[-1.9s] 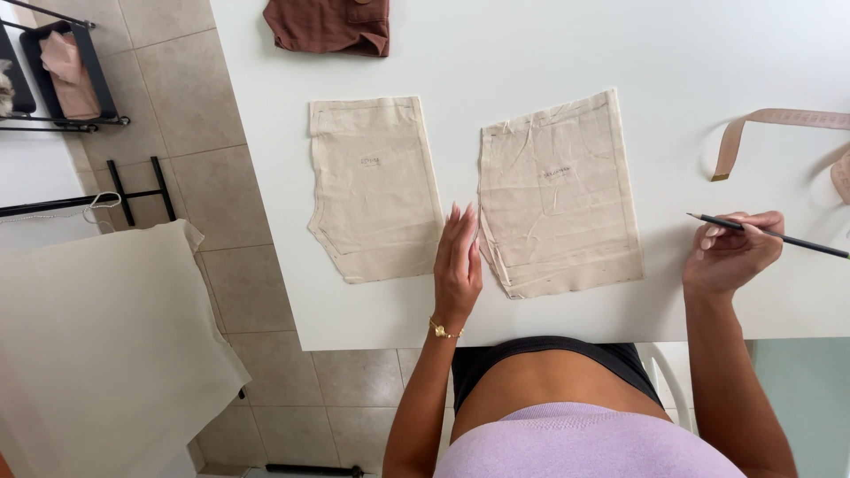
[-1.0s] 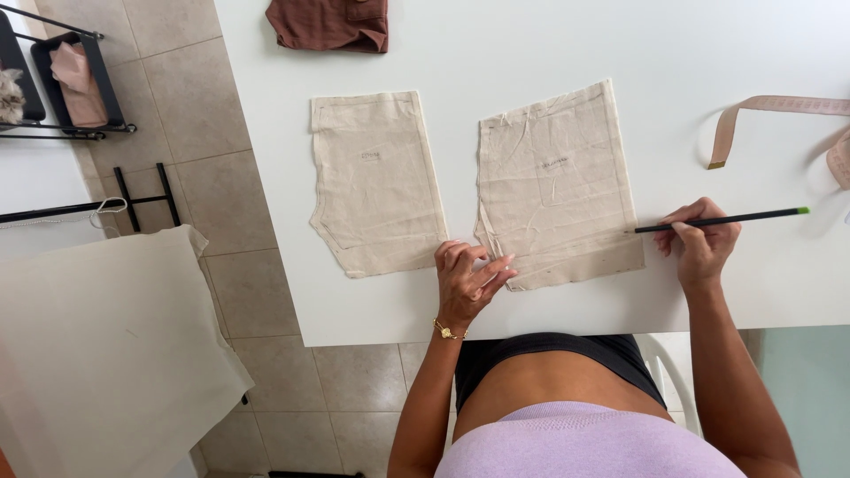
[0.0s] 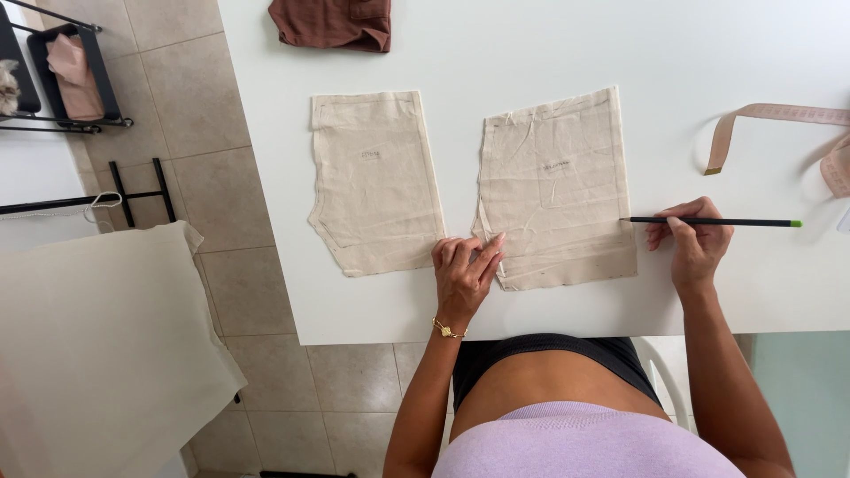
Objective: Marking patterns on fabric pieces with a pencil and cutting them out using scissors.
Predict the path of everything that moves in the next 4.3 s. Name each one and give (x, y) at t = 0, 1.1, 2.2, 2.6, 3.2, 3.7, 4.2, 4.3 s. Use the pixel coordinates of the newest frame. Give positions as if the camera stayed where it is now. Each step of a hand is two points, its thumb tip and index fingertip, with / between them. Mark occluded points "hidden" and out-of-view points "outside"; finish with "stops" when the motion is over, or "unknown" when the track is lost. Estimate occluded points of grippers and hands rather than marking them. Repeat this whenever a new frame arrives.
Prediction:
black pencil with green end: (712, 222) (695, 162) (716, 168) (733, 169) (631, 244) (628, 243) (684, 228) (627, 228)
cream fabric pattern piece with pencil marks and threads: (555, 193) (558, 190) (558, 190) (558, 190) (555, 195) (562, 196) (528, 216) (516, 236)
left hand: (500, 249)/(502, 237) (587, 202)/(582, 156) (585, 203)/(581, 159) (595, 296)/(593, 284) (506, 159)/(479, 138) (519, 156)/(509, 157) (461, 193)/(461, 179) (467, 202)/(461, 198)
right hand: (673, 219)/(665, 222) (658, 154)/(651, 158) (669, 180)/(662, 187) (690, 178)/(686, 184) (609, 222)/(609, 211) (605, 222)/(603, 214) (678, 200)/(673, 194) (615, 209)/(612, 193)

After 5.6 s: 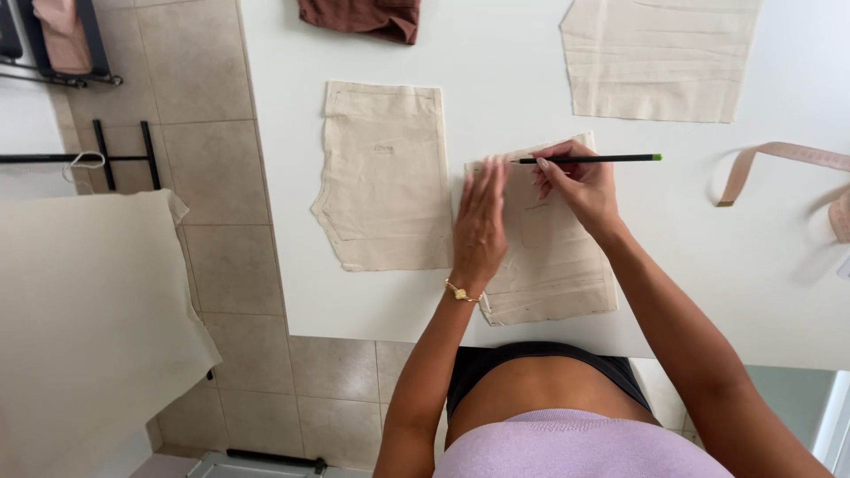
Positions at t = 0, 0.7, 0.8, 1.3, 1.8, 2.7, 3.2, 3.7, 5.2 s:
black pencil with green end: (587, 159) (589, 163) (589, 164) (589, 173) (588, 176) (592, 196) (590, 196) (598, 197) (589, 212)
right hand: (550, 160)/(544, 153) (545, 166)/(546, 163) (545, 166)/(547, 163) (551, 175)/(544, 176) (551, 177)/(539, 175) (555, 195)/(542, 195) (553, 198)/(540, 198) (558, 205)/(546, 206) (553, 224)/(543, 225)

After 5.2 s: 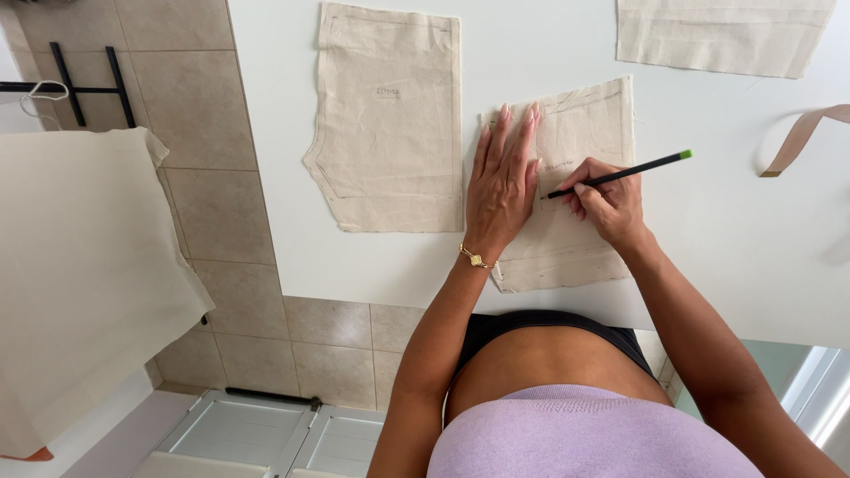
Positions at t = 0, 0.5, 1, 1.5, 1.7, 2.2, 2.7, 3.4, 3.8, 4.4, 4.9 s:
black pencil with green end: (618, 175) (612, 181) (642, 245) (613, 254) (619, 252) (631, 247) (650, 239) (680, 232) (714, 73) (699, 78) (697, 79)
cream fabric pattern piece with pencil marks and threads: (559, 189) (559, 189) (580, 165) (580, 162) (580, 162) (580, 162) (580, 162) (580, 162) (582, 171) (556, 175) (557, 173)
left hand: (536, 158)/(531, 116) (535, 159)/(531, 117) (540, 192)/(544, 156) (563, 235)/(576, 208) (563, 234)/(576, 207) (562, 235)/(576, 208) (561, 236)/(577, 209) (561, 238)/(578, 209) (579, 163)/(578, 119) (589, 162)/(609, 125) (590, 164)/(611, 128)
right hand: (576, 188)/(563, 188) (572, 196)/(561, 198) (612, 205)/(619, 200) (579, 215)/(584, 214) (587, 212)/(592, 212) (602, 207)/(609, 208) (624, 197)/(628, 200) (658, 184)/(661, 187) (647, 79)/(637, 80) (642, 87)/(624, 91) (638, 89)/(620, 92)

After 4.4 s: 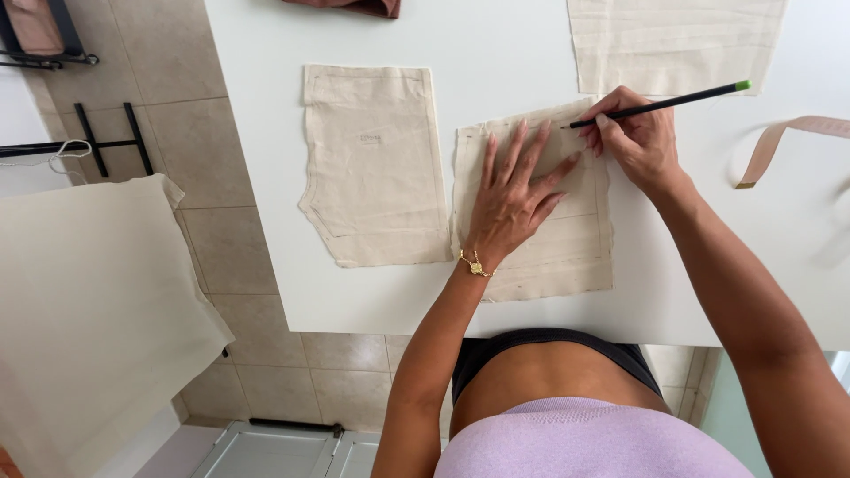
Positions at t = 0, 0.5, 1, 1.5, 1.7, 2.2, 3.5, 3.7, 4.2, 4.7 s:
black pencil with green end: (656, 105) (655, 106) (663, 104) (656, 109) (654, 109) (652, 109) (711, 139) (628, 207) (608, 212) (609, 213)
cream fabric pattern piece with pencil marks and threads: (535, 202) (535, 201) (535, 201) (535, 201) (535, 201) (535, 201) (555, 196) (566, 201) stops
left hand: (565, 188)/(578, 154) (567, 189)/(580, 156) (566, 190)/(581, 157) (564, 170)/(554, 130) (565, 170)/(554, 129) (565, 170)/(555, 128) (573, 176)/(546, 135) (550, 196)/(534, 154) (556, 196)/(558, 155) (558, 195)/(558, 153)
right hand: (604, 116)/(588, 121) (602, 118)/(585, 122) (604, 112)/(590, 115) (602, 120)/(586, 126) (601, 124)/(585, 130) (606, 132)/(584, 135) (639, 126)/(635, 129) (594, 165)/(601, 162) (577, 170)/(583, 169) (582, 170)/(586, 170)

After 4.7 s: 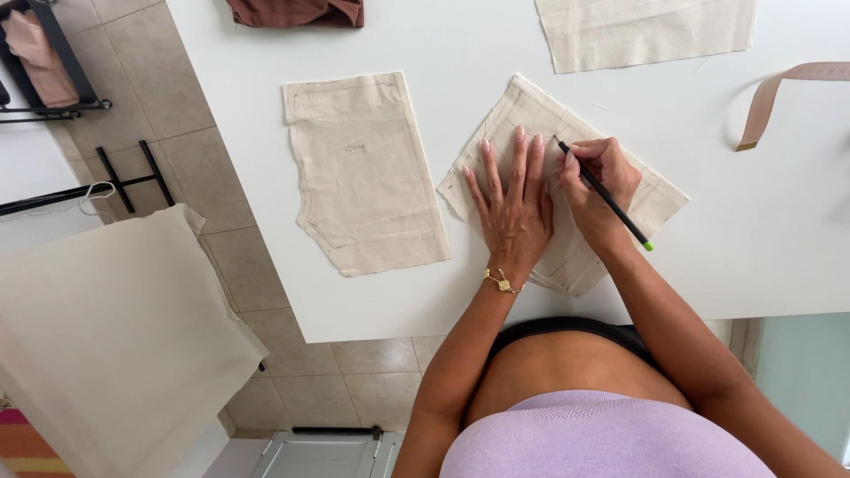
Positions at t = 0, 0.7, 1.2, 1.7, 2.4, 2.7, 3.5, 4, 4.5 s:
black pencil with green end: (603, 193) (619, 185) (643, 214) (347, 352) (159, 365) (82, 398) (5, 407) outside (50, 449)
cream fabric pattern piece with pencil marks and threads: (558, 186) (558, 186) (558, 200) (297, 344) (158, 411) (102, 437) (31, 429) stops
gold-handled scissors: hidden hidden hidden hidden outside outside outside outside (55, 456)
left hand: (546, 182)/(540, 138) (545, 181)/(539, 138) (495, 254)/(453, 229) (320, 373)/(349, 303) (126, 450)/(144, 422) (83, 462)/(102, 442) (29, 442)/(37, 442) (40, 445)/(43, 442) (45, 457)/(48, 452)
right hand: (570, 152)/(574, 152) (588, 142)/(592, 145) (608, 203)/(656, 167) (317, 341)/(291, 331) (151, 372)/(150, 362) (84, 407)/(79, 400) outside outside (46, 453)/(43, 447)

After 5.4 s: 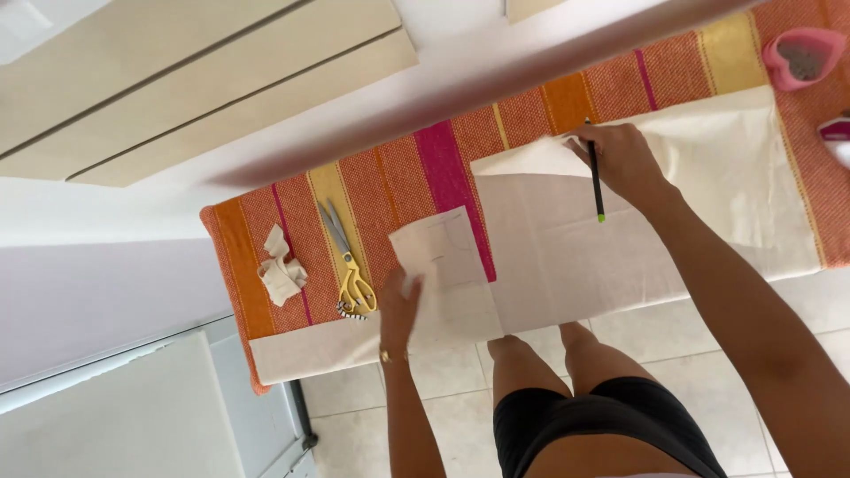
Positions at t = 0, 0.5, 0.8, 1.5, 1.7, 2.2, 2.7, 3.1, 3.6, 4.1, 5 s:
black pencil with green end: (594, 171) (599, 175) (559, 265) (591, 291) (567, 296) (558, 322) (565, 303) (571, 294) (588, 298) (647, 299) (656, 260)
cream fabric pattern piece with pencil marks and threads: (449, 276) (540, 251) (502, 265) (503, 265) (504, 269) (501, 275) (504, 276) (504, 274) (522, 281) (516, 299) (513, 284)
large cream cloth: (644, 219) (650, 206) (621, 203) (627, 205) (627, 205) (627, 205) (627, 205) (627, 205) (631, 200) (635, 212) (634, 202)
left hand: (419, 274)/(403, 270) (491, 241)/(485, 217) (460, 235)/(446, 216) (463, 262)/(451, 253) (480, 253)/(467, 254) (463, 252)/(461, 268) (470, 235)/(467, 251) (481, 226)/(476, 235) (519, 247)/(499, 267) (526, 279)/(518, 249) (492, 252)/(481, 251)
right hand: (569, 146)/(575, 150) (578, 146)/(560, 133) (540, 243)/(521, 223) (574, 280)/(595, 278) (553, 281)/(579, 284) (543, 305)/(561, 313) (551, 281)/(569, 292) (555, 271)/(574, 282) (563, 271)/(588, 284) (637, 263)/(662, 282) (640, 239)/(666, 244)

